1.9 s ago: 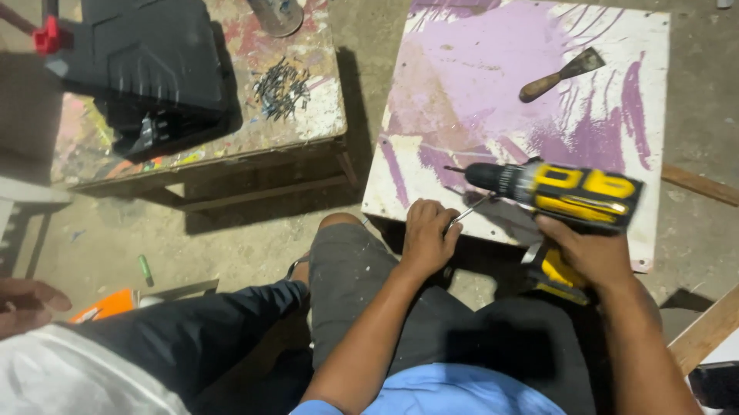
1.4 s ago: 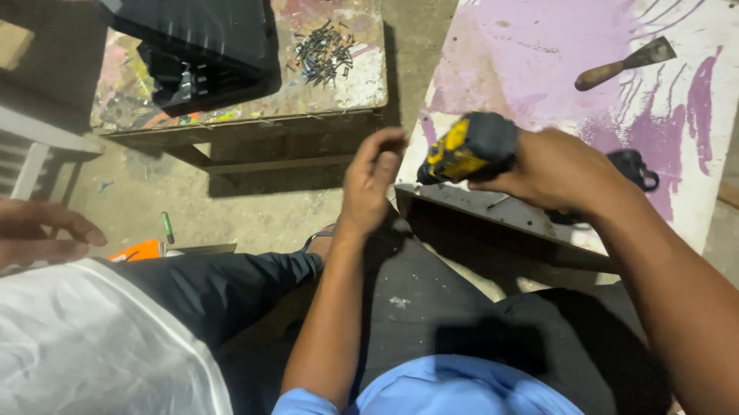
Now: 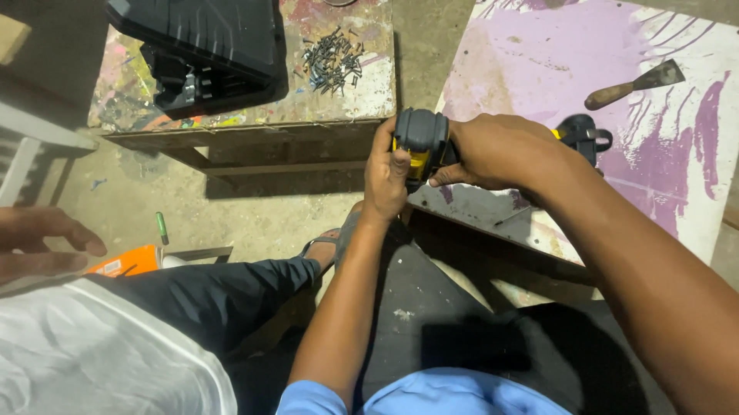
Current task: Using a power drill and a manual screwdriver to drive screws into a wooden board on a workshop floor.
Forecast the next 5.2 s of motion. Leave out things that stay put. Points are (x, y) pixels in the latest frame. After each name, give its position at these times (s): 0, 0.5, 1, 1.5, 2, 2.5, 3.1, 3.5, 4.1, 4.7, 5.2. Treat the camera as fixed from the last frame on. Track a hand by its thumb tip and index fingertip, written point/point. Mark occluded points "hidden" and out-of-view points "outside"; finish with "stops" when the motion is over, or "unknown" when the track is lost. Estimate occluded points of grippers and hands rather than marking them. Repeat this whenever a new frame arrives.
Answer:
yellow and black cordless drill: (430, 150) (421, 141) (444, 156) (435, 136) (435, 146) (439, 144) (440, 152) (436, 148) (441, 147) (443, 149) (438, 147)
left hand: (404, 154)/(410, 115) (384, 143)/(409, 109) (404, 140)/(435, 120) (401, 135)/(421, 104) (391, 134)/(428, 120) (394, 134)/(427, 116) (397, 138)/(428, 115) (395, 138)/(425, 114) (399, 139)/(428, 112) (397, 144)/(429, 116) (401, 145)/(426, 116)
right hand: (429, 185)/(459, 153) (424, 173)/(458, 140) (420, 190)/(459, 197) (419, 178)/(452, 157) (410, 187)/(459, 181) (416, 179)/(454, 188) (445, 198)/(459, 192) (415, 183)/(461, 174) (411, 183)/(456, 176) (427, 187)/(442, 178) (451, 193)/(445, 181)

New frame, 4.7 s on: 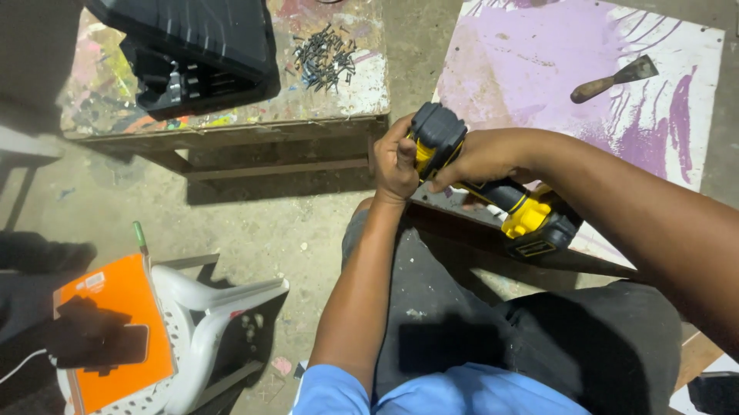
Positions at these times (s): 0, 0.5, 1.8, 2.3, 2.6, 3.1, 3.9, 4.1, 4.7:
yellow and black cordless drill: (448, 150) (441, 146) (439, 148) (436, 148) (432, 142) (412, 141) (431, 155) stops
left hand: (405, 143)/(433, 117) (409, 144)/(431, 116) (402, 143)/(422, 113) (402, 147)/(420, 115) (401, 143)/(415, 112) (380, 167)/(398, 123) (395, 156)/(419, 124) stops
right hand: (432, 187)/(444, 178) (455, 193)/(447, 181) (454, 194)/(448, 184) (454, 192)/(449, 184) (454, 178)/(453, 171) (425, 182)/(444, 160) (442, 184)/(448, 181) (440, 187)/(447, 185) (446, 184)/(453, 180)

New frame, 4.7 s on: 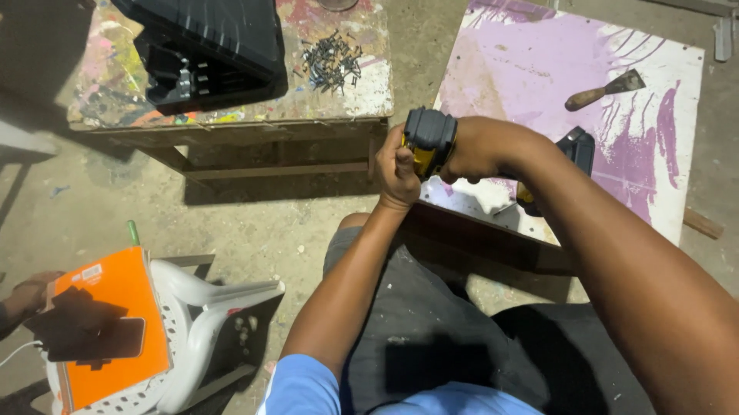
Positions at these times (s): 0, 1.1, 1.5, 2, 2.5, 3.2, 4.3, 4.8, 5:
yellow and black cordless drill: (434, 143) (520, 102) (640, 151) (618, 184) (629, 170) stops
black and yellow handled screwdriver: (531, 188) (531, 188) (531, 188) (594, 183) (555, 143) (432, 135) (472, 138) (476, 147) (472, 164)
left hand: (399, 150)/(423, 123) (423, 118)/(418, 103) (407, 188)/(407, 188) (518, 217)/(509, 202) (454, 196)/(456, 191) (417, 182)/(420, 173) (409, 184)/(418, 176) (409, 191)/(415, 177) (405, 195)/(415, 176)
right hand: (449, 178)/(455, 175) (529, 144)/(519, 110) (642, 164)/(661, 112) (614, 199)/(641, 153) (584, 157)/(612, 132) (431, 132)/(439, 121) (416, 144)/(418, 135) (408, 147)/(432, 131) (423, 148)/(440, 145)

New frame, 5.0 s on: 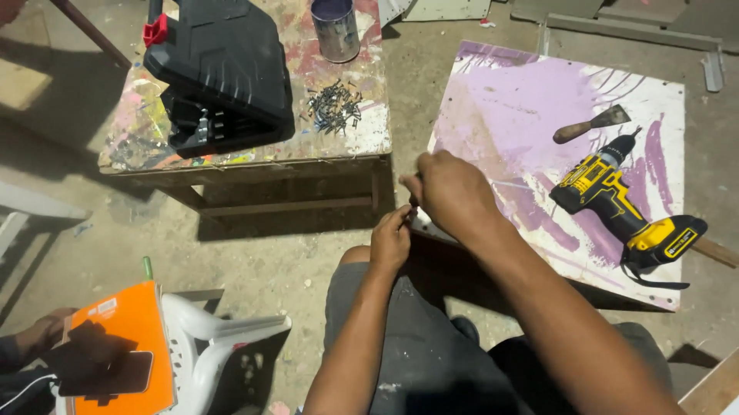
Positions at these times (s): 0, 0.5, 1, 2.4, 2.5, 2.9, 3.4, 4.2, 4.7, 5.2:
left hand: (402, 226)/(411, 208) (409, 218)/(414, 211) (410, 220)/(411, 219) (412, 233)/(418, 217) (409, 231)/(415, 216) (403, 225)/(416, 209) (405, 228)/(415, 209) (414, 223)/(414, 210) (417, 221)/(416, 209) (412, 216)/(412, 212)
right hand: (410, 183)/(427, 179) (401, 192)/(420, 183) (404, 181)/(418, 173) (421, 215)/(413, 204) (414, 208)/(411, 194) (406, 192)/(432, 195) (419, 195)/(421, 190) (405, 199)/(402, 188) (416, 203)/(415, 199) (398, 179)/(430, 183)

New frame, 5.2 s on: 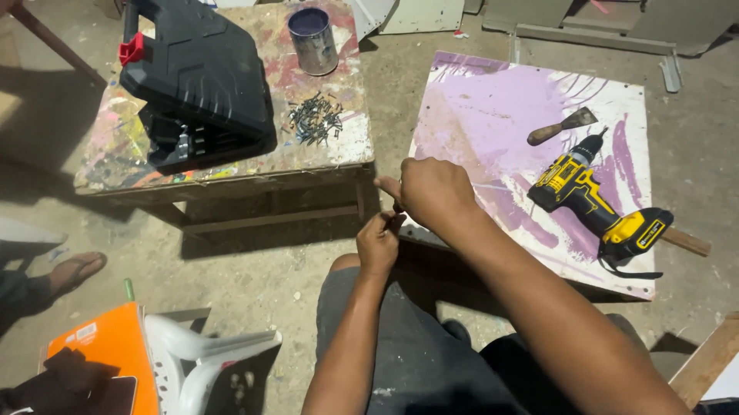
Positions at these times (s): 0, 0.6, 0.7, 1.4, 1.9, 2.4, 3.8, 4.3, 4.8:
right hand: (383, 182)/(415, 184) (387, 184)/(426, 178) (400, 187)/(422, 179) (401, 191)/(412, 176) (388, 181)/(419, 183) (382, 197)/(400, 169) (384, 192)/(407, 167) (390, 207)/(385, 189) (400, 207)/(397, 201)

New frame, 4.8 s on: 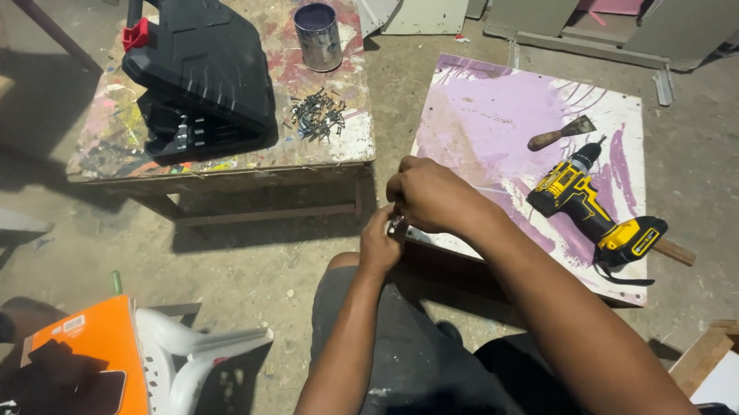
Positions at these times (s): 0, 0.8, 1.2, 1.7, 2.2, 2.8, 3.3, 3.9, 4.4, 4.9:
left hand: (407, 223)/(401, 211) (388, 237)/(395, 223) (398, 228)/(399, 221) (390, 233)/(395, 224) (396, 233)/(394, 218) (394, 231)/(393, 222) (389, 230)/(392, 221) (391, 232)/(394, 222) stops
right hand: (403, 208)/(399, 202) (403, 205)/(396, 201) (400, 210)/(401, 197) (385, 204)/(393, 174) (402, 206)/(392, 197) (406, 203)/(396, 194) (395, 186)/(396, 170) (394, 189)/(401, 183) (405, 195)/(403, 179) (390, 205)/(391, 184)

